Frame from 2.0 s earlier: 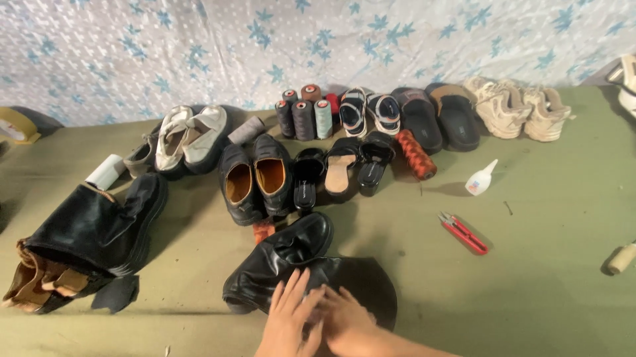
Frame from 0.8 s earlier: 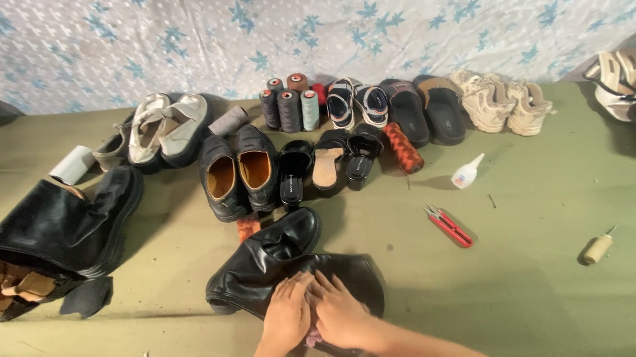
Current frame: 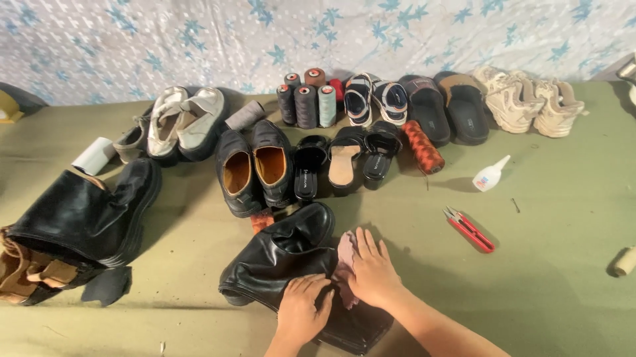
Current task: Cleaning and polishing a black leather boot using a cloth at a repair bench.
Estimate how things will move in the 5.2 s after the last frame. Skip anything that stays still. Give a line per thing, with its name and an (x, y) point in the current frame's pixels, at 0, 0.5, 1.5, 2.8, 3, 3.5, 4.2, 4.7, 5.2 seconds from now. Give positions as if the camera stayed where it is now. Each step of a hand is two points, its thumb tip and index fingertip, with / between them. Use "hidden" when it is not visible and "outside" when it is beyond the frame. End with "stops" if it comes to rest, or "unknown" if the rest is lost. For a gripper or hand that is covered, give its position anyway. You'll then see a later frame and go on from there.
black leather boot: (298, 273) (299, 270) (300, 265) (299, 271) (299, 267) (303, 266) (325, 259) (350, 263) (353, 264)
pink cloth: (346, 266) (340, 260) (352, 309) (353, 278) (325, 314) (333, 316) (397, 259) (327, 278) (342, 286)
left hand: (330, 292)/(329, 281) (333, 291)/(330, 277) (338, 297)/(333, 280) (335, 295)/(334, 283) (294, 303)/(278, 289) (260, 293)/(224, 246) (262, 312)/(280, 293) (331, 347)/(316, 317) (339, 299)/(332, 264)
right hand: (350, 275)/(351, 248) (342, 268)/(344, 241) (362, 310)/(351, 286) (355, 274)/(350, 245) (330, 341)/(322, 282) (326, 341)/(329, 281) (401, 270)/(394, 239) (329, 299)/(324, 264) (352, 297)/(338, 276)

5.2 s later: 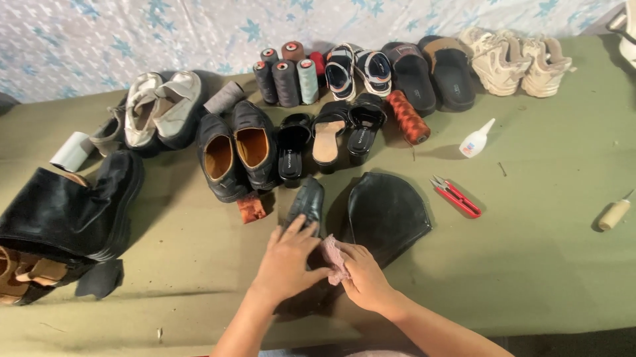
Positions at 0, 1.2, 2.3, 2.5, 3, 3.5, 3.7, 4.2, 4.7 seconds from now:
pink cloth: (334, 260) hidden (364, 203) (363, 203) (359, 202) (354, 201) (342, 282) (337, 218) (376, 191)
left hand: (331, 272)/(322, 240) (325, 267)/(314, 242) (322, 266)/(311, 238) (327, 268)/(315, 240) (320, 267)/(308, 240) (320, 264)/(309, 238) (324, 266)/(313, 239) (320, 263)/(309, 238) (327, 265)/(316, 239)
right hand: (344, 270)/(330, 251) (344, 267)/(336, 240) (368, 224)/(358, 198) (346, 273)/(345, 258) (342, 268)/(347, 264) (358, 228)/(348, 204) (338, 275)/(340, 264) (346, 239)/(332, 209) (378, 208)/(372, 187)

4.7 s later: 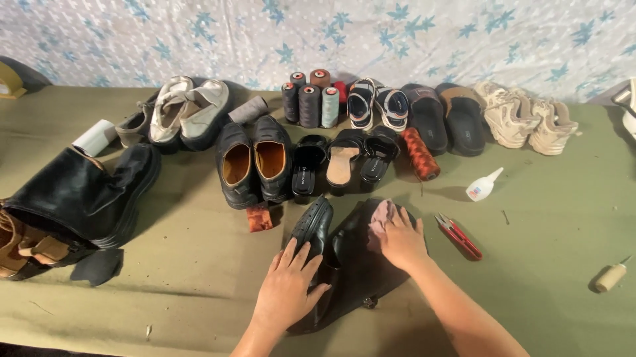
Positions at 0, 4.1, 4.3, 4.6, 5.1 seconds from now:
black leather boot: (346, 263) (324, 258) stops
pink cloth: (382, 219) (341, 253) (355, 231) (331, 288) (335, 299)
right hand: (381, 236)/(378, 215) (345, 264)/(341, 238) (367, 258)/(349, 241) (329, 290)/(327, 270) (336, 296)/(334, 278)

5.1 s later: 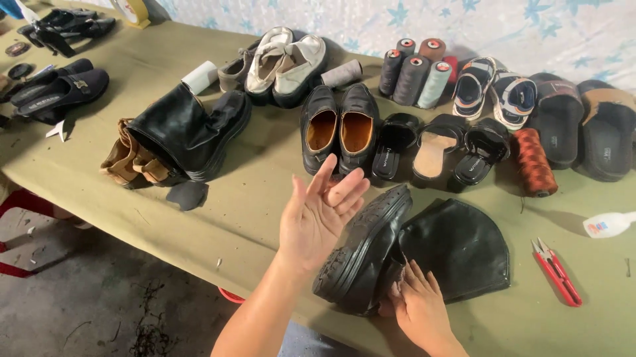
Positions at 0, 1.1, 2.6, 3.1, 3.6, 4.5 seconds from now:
black leather boot: (402, 253) (402, 253) (417, 253) (420, 252) (420, 252) (419, 263)
pink cloth: (395, 293) (402, 297) (374, 223) (397, 278) (401, 261) (451, 293)
left hand: (297, 178)/(334, 159) (310, 309)/(317, 288) (357, 289)/(340, 254) (362, 295)/(346, 254) (357, 286)/(341, 254) (367, 283)/(361, 245)
right hand: (396, 290)/(398, 272) (390, 295)/(387, 284) (367, 233)/(366, 220) (383, 280)/(376, 258) (386, 262)/(382, 237) (424, 288)/(439, 264)

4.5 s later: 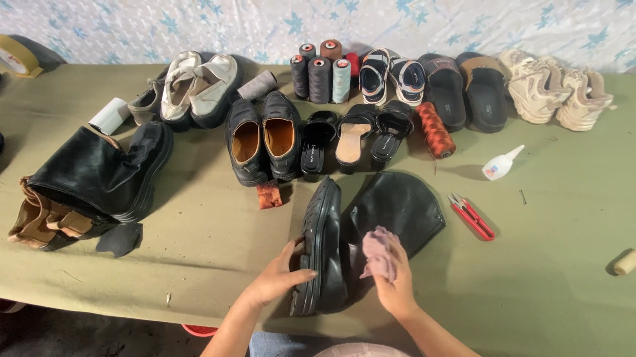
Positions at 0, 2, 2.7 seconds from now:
black leather boot: (356, 238) (358, 249) (524, 212)
left hand: (315, 271)/(307, 238) (346, 327)/(349, 262) (335, 280)/(331, 239)
right hand: (370, 261)/(377, 235) (426, 280)/(380, 251) (536, 278)/(577, 265)

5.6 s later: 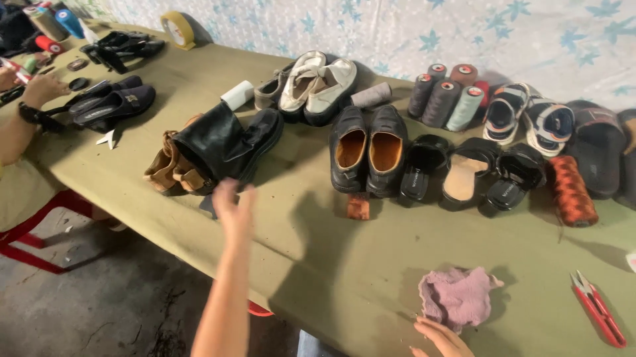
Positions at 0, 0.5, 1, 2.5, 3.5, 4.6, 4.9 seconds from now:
black leather boot: (227, 145) (223, 142) (256, 191) (336, 263) (386, 266) stops
pink cloth: (457, 297) (457, 297) (457, 297) (452, 294) (474, 280) (514, 313) (538, 352)
left hand: (251, 190)/(234, 184) (225, 163)/(217, 168) (254, 227)/(249, 235) (301, 265)/(286, 254) (416, 334)/(414, 313) (413, 332)/(410, 310) (408, 333)/(387, 285)
right hand: (414, 354)/(414, 324) (406, 350)/(409, 332) (407, 348)/(406, 331) (455, 318)/(450, 314) (452, 298)/(447, 269) (530, 318)/(518, 310) (555, 328)/(551, 326)

